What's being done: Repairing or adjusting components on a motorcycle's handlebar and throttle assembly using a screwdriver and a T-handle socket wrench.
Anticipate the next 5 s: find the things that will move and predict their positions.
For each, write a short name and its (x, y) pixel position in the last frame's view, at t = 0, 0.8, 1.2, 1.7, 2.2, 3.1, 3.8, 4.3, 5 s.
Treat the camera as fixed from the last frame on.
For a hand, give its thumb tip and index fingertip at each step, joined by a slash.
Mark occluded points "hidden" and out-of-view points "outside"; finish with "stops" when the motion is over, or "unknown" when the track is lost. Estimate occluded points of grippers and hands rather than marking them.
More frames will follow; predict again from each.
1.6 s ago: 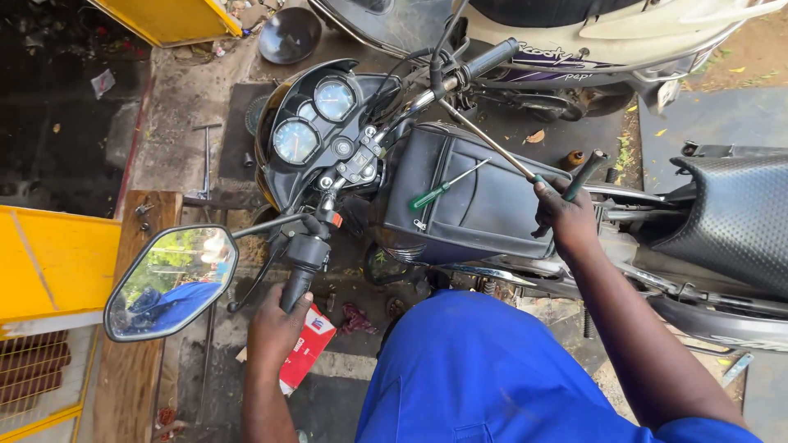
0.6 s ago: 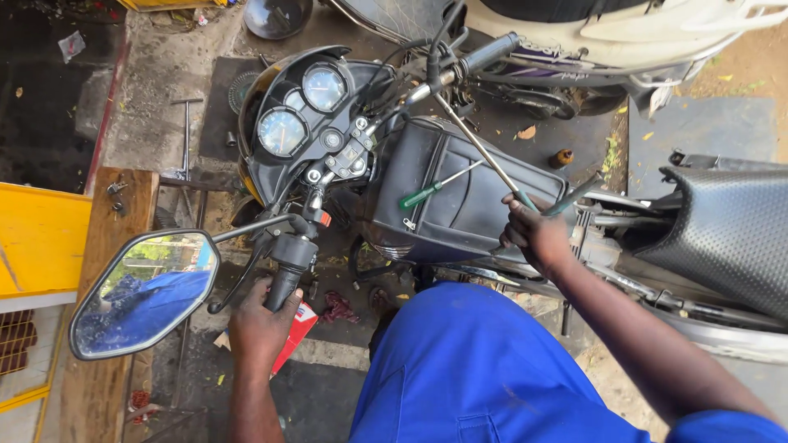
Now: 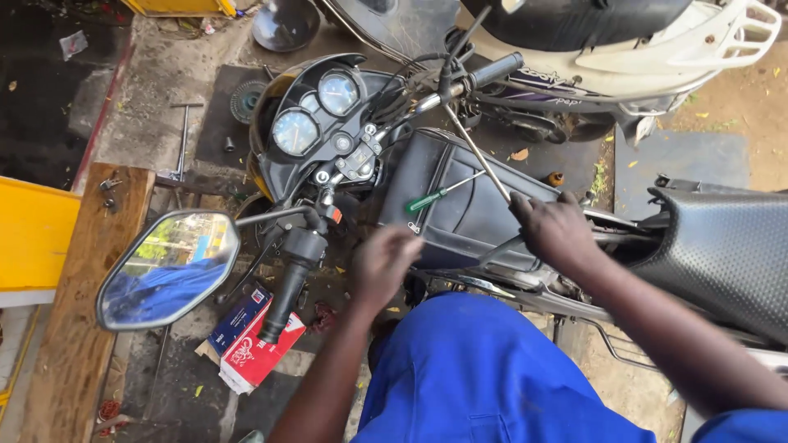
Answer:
T-handle socket wrench: (495, 180) (497, 190) (503, 180) (496, 191) (533, 210) (488, 191) (489, 173) stops
left hand: (416, 240)/(415, 236) (499, 175)/(504, 187) (500, 173)/(505, 184) (494, 182)/(498, 192) (449, 100)/(439, 100) (448, 71)/(414, 61) (452, 73)/(431, 70) (442, 98)/(439, 78) (434, 96)/(435, 78)
right hand: (525, 214)/(517, 198) (539, 254)/(563, 227) (545, 237)/(561, 215) (513, 258)/(544, 200) (569, 246)/(568, 235) (514, 198)/(524, 176) (495, 58)/(496, 46) (480, 85)/(473, 74) (474, 79)/(468, 74)

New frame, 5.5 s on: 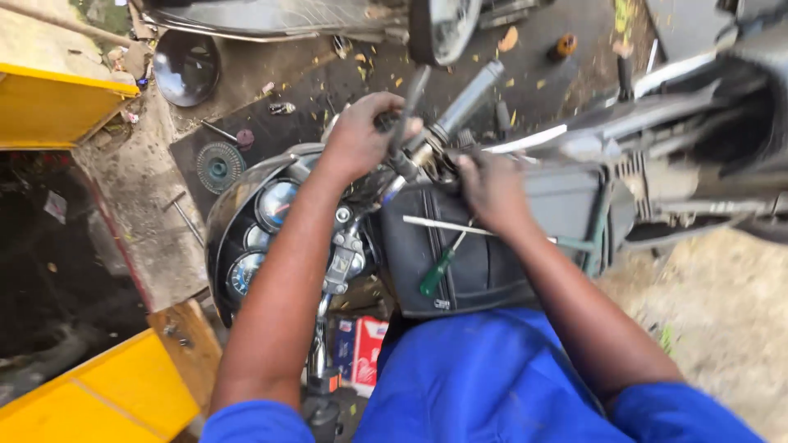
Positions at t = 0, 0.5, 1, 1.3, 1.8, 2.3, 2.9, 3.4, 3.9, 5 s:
T-handle socket wrench: (492, 233) (492, 233) (492, 233) (528, 248) (531, 257) (539, 281) (535, 268) (537, 259) (537, 240) (526, 267)
motorcycle handlebar with gauges and mirrors: (343, 258) (350, 252) (355, 257) (362, 256) (344, 295) stops
left hand: (419, 128)/(404, 108) (420, 115)/(402, 121) (408, 104)/(398, 116) (408, 110)/(392, 123) (403, 201)/(397, 200) (535, 249)/(538, 249) (523, 235)/(526, 235) (529, 223)/(521, 228) (526, 208)/(521, 210) (521, 236)/(519, 234)
right hand: (462, 161)/(466, 158) (431, 167)/(445, 157) (510, 259)/(522, 225) (559, 257)/(568, 248) (568, 279)/(566, 261) (555, 318)/(546, 284) (728, 417)/(688, 369) outside (722, 319)/(686, 280) (601, 347)/(618, 311)

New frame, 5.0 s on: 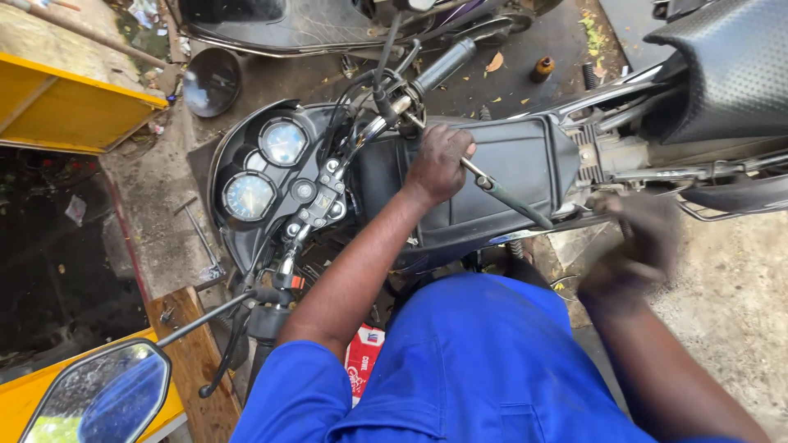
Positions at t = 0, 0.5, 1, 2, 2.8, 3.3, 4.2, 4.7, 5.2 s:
T-handle socket wrench: (473, 169) (475, 182) (478, 174) (483, 185) (470, 186) (467, 184) (467, 189) (463, 152) (469, 175)
left hand: (469, 143)/(466, 141) (467, 155)/(464, 157) (474, 153)/(475, 152) (473, 154)/(475, 154) (460, 165)/(464, 161) (457, 163)/(460, 164) (463, 163)/(461, 162) (459, 127)/(455, 127) (463, 162)/(466, 160)
right hand: (518, 196)/(530, 165) (510, 204)/(536, 174) (497, 207)/(500, 184) (536, 227)/(560, 174) (484, 264)/(511, 204) (499, 296)/(555, 230) (509, 270)/(572, 211) (506, 250)/(566, 174) (475, 226)/(499, 163)

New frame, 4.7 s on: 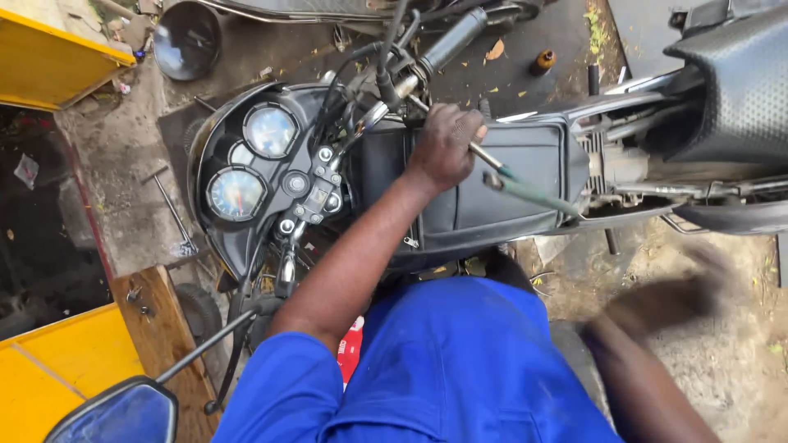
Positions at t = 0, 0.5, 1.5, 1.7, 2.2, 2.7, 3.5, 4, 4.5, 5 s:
T-handle socket wrench: (484, 155) (491, 182) (511, 147) (509, 170) (505, 162) (477, 135) (535, 207) (492, 208) (459, 176) (465, 177)
motorcycle handlebar with gauges and mirrors: (316, 194) (316, 194) (316, 194) (316, 194) (316, 194) (316, 194) (332, 184) (318, 187) (306, 207) (306, 207)
left hand: (483, 127)/(478, 126) (482, 165)/(486, 163) (485, 124)/(494, 119) (491, 149)/(499, 149) (497, 142)/(502, 138) (486, 113)/(481, 110) (418, 60)/(403, 40) (410, 49)/(400, 45) (373, 150)/(365, 143) (384, 320)/(354, 314)
right hand: (535, 275)/(614, 203) (498, 241)/(528, 175) (551, 193)/(645, 126) (538, 208)/(549, 182) (532, 201)/(526, 169) (505, 182)/(499, 150) (586, 256)/(576, 229) (543, 247)/(521, 214) (516, 236)/(479, 190) (524, 239)/(485, 205)

